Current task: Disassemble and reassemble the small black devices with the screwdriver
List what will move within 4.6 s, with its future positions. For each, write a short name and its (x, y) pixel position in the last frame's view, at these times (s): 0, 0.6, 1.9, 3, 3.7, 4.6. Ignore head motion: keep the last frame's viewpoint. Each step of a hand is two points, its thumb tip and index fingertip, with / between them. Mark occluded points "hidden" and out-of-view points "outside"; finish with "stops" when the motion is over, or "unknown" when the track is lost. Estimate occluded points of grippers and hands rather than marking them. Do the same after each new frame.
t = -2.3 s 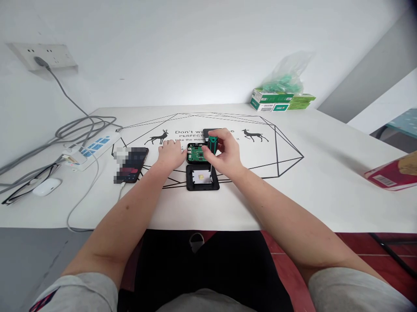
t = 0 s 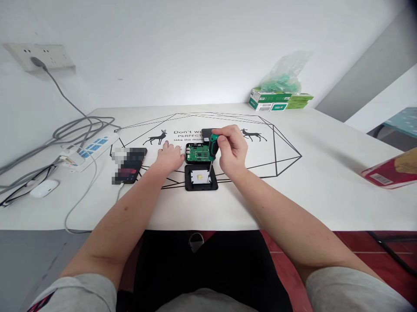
right hand: (221, 136)/(212, 136) (208, 139)/(220, 138) (206, 138)/(213, 139) (216, 137)/(208, 138) (211, 138)/(214, 142) (213, 146)/(217, 138)

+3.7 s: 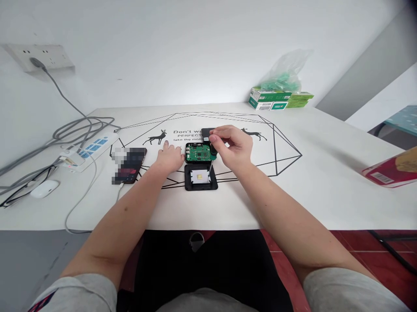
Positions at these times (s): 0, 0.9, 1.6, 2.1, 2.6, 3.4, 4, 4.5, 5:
green and black screwdriver: (213, 152) (213, 153) (216, 152) (215, 152) (214, 152) (224, 147) (231, 157) (234, 151) (234, 151)
black device cover with white label: (201, 178) (201, 178) (202, 178) (202, 178) (202, 178) (202, 177) (202, 177) (204, 173) (203, 152)
left hand: (183, 153)/(179, 152) (182, 153)/(178, 152) (207, 179)/(206, 171) (206, 185)/(202, 178) (206, 185)/(201, 177) (201, 183)/(200, 179) (201, 183)/(201, 175) (203, 179)/(203, 169) (199, 156)/(197, 146)
right hand: (210, 137)/(213, 141) (212, 145)/(216, 138) (214, 138)/(221, 136) (217, 141)/(217, 137) (215, 140)/(215, 137) (221, 131)/(230, 132) (223, 147)/(225, 146) (218, 142)/(221, 142) unknown

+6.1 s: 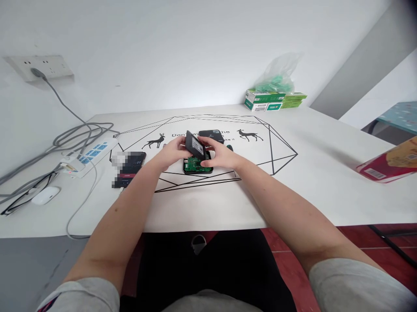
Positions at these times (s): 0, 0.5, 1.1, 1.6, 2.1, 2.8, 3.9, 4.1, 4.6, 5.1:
black device cover with white label: (195, 147) (197, 158) stops
left hand: (194, 155)/(192, 144) (189, 172)/(189, 147) (189, 174)/(191, 151) (189, 175)/(190, 151) (190, 171)/(191, 152) (189, 171)/(190, 153) (184, 158)/(183, 149) (171, 149)/(174, 147) (175, 152)/(178, 156) (178, 151)/(179, 155)
right hand: (200, 164)/(194, 138) (206, 171)/(195, 150) (205, 173)/(195, 152) (205, 174)/(196, 152) (205, 170)/(200, 150) (205, 171)/(201, 150) (204, 168)/(201, 150) (210, 152)/(212, 143) (200, 154)/(197, 155) (202, 156)/(196, 155)

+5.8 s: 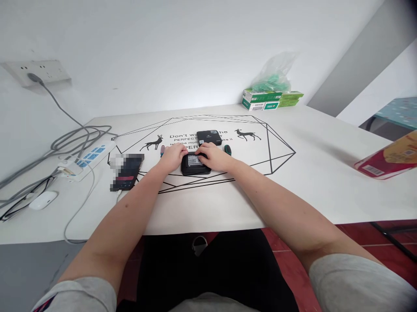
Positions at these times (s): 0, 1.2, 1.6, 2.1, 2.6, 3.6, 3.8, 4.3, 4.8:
left hand: (185, 151)/(186, 155) (177, 154)/(179, 158) (189, 166)/(187, 167) (182, 154)/(183, 157) (174, 151)/(177, 154) (196, 156)/(199, 157) stops
right hand: (199, 156)/(194, 156) (199, 157)/(194, 156) (199, 157)/(194, 156) (199, 158)/(194, 155) (197, 157)/(199, 153) (206, 151)/(201, 154) stops

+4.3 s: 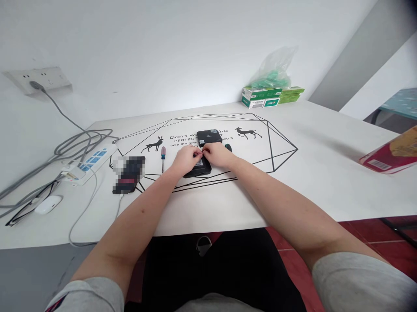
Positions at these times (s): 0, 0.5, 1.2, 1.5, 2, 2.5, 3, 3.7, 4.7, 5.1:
green and black screwdriver: (229, 151) (229, 151) (229, 151) (229, 151) (229, 151) (229, 151) (229, 151) (225, 154) (208, 136) (207, 136)
left hand: (199, 155)/(201, 157) (199, 155)/(202, 158) (199, 155)/(201, 158) (199, 155)/(201, 158) (199, 156)/(201, 157) (198, 155)/(202, 156) (196, 158)/(202, 158) (201, 178)/(201, 155) (196, 183)/(189, 150) (196, 183)/(189, 151)
right hand: (205, 151)/(202, 155) (206, 151)/(202, 155) (206, 151)/(202, 155) (205, 152)/(202, 155) (207, 150)/(202, 154) (208, 150)/(201, 154) (210, 149)/(203, 153) (220, 144)/(222, 139) (205, 133)/(204, 123) (209, 125)/(209, 122)

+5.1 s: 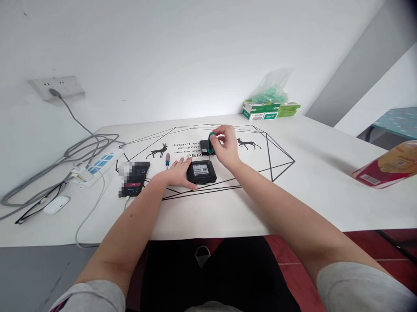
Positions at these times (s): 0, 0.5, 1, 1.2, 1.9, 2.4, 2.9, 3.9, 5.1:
black device cover with white label: (201, 171) (202, 170) (202, 170) (203, 171) (204, 171) (205, 171) (205, 170) (210, 176) (213, 178)
black device base with green circuit board: (201, 180) (202, 179) (202, 179) (204, 180) (205, 180) (205, 180) (206, 180) (211, 186) (214, 188)
left hand: (198, 190)/(192, 158) (199, 190)/(191, 158) (199, 191)/(190, 160) (201, 190)/(194, 160) (201, 190)/(191, 159) (201, 190)/(191, 159) (202, 191)/(193, 160) (207, 196)/(198, 161) (206, 196)/(198, 161)
right hand: (213, 135)/(213, 133) (209, 135)/(205, 136) (210, 136)/(211, 134) (206, 139)/(213, 135) (217, 134)/(217, 134) (209, 138)/(216, 134) (208, 139)/(218, 135) (205, 143)/(209, 131) (204, 143)/(207, 138)

